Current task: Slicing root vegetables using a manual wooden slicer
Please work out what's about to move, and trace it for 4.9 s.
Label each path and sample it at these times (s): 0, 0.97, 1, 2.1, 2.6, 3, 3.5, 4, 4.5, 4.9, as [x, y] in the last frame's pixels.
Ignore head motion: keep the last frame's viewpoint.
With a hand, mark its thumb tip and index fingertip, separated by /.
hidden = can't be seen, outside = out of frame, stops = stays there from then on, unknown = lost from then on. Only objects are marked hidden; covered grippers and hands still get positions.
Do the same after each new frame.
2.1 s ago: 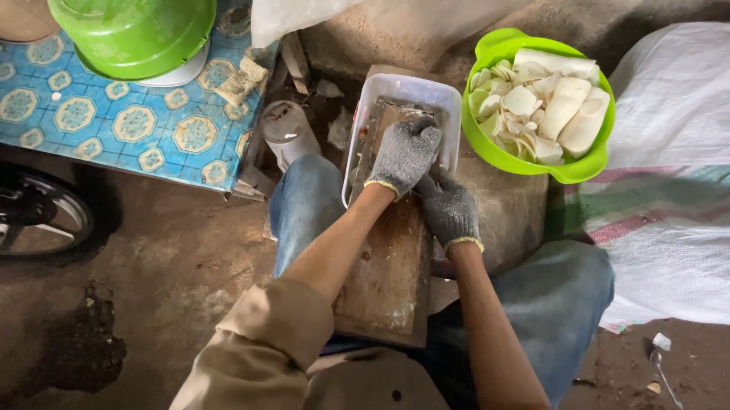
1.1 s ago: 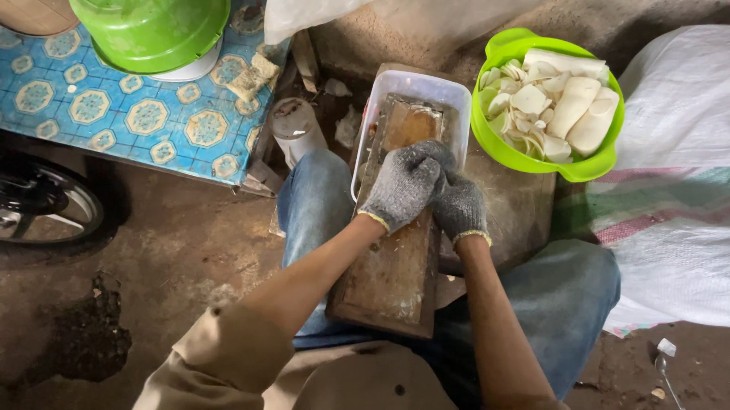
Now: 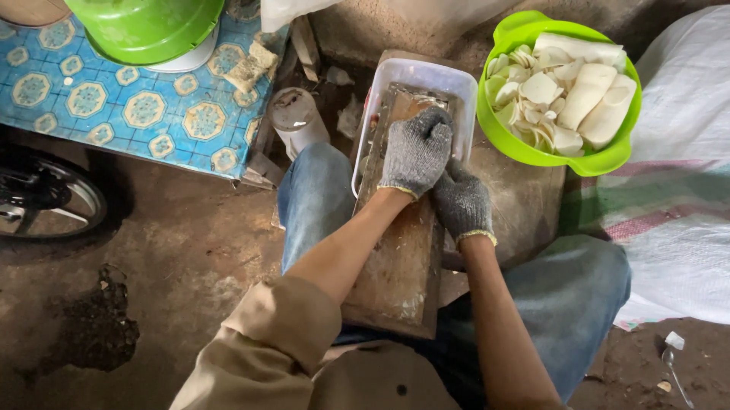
peeled white cassava piece: [415, 122] hidden hidden hidden hidden [418, 94] [417, 110] [411, 133] hidden hidden
left hand: [443, 128]/[451, 131] [434, 68]/[436, 74] [434, 68]/[437, 73] [442, 61]/[444, 63] [442, 80]/[444, 84] [444, 97]/[450, 100] [444, 118]/[452, 119] [440, 141]/[450, 145] [441, 169]/[452, 173] [440, 160]/[451, 164]
right hand: [432, 163]/[438, 164] [431, 162]/[439, 152] [431, 162]/[439, 153] [424, 160]/[440, 147] [431, 162]/[440, 157] [427, 161]/[440, 162] [427, 160]/[440, 163] [431, 164]/[444, 165] stops

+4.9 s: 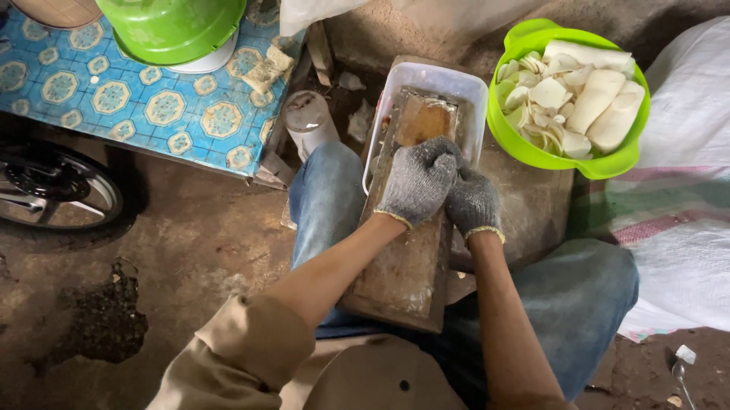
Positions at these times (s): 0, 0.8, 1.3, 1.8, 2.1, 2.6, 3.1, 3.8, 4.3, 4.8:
peeled white cassava piece: hidden hidden [429, 121] [428, 102] hidden hidden hidden hidden [431, 109] [430, 121]
left hand: [450, 159]/[460, 163] [455, 133]/[461, 137] [458, 127]/[461, 128] [451, 107]/[454, 111] [443, 75]/[443, 82] [449, 64]/[451, 70] [452, 69]/[458, 69] [459, 95]/[462, 100] [462, 111]/[465, 115] [459, 137]/[465, 143]
right hand: [441, 165]/[449, 170] [443, 165]/[455, 163] [443, 163]/[455, 163] [439, 162]/[452, 160] [437, 159]/[451, 154] [445, 161]/[454, 148] [442, 164]/[452, 154] [437, 164]/[452, 161] stops

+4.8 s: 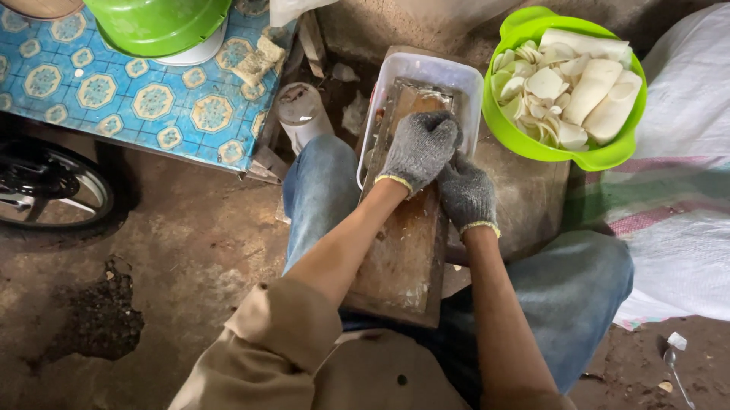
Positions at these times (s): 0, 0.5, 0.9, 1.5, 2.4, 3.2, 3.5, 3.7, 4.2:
peeled white cassava piece: [424, 113] [423, 126] [422, 139] [425, 128] hidden hidden hidden hidden hidden
left hand: [453, 128]/[459, 135] [449, 157]/[456, 172] [454, 145]/[460, 158] [459, 138]/[463, 147] [462, 111]/[463, 119] [462, 79]/[462, 86] [462, 73]/[461, 79] stops
right hand: [436, 159]/[447, 158] [443, 179]/[448, 182] [441, 170]/[446, 174] [441, 164]/[447, 169] [440, 158]/[449, 158] [442, 154]/[451, 145] stops

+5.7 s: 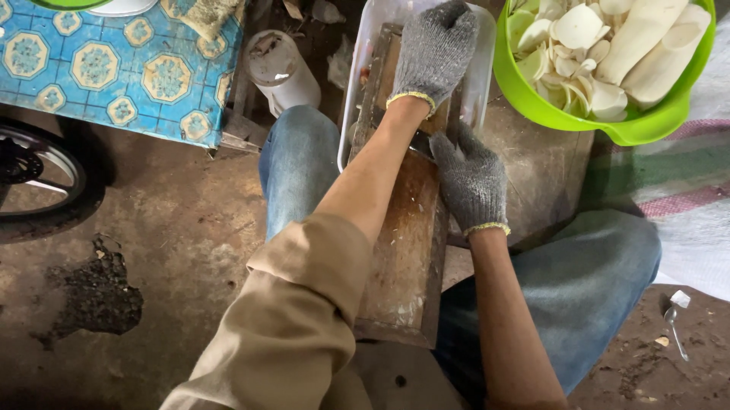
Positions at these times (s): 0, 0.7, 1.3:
left hand: [463, 21]/[465, 39] [463, 38]/[462, 48] [464, 76]/[466, 78]

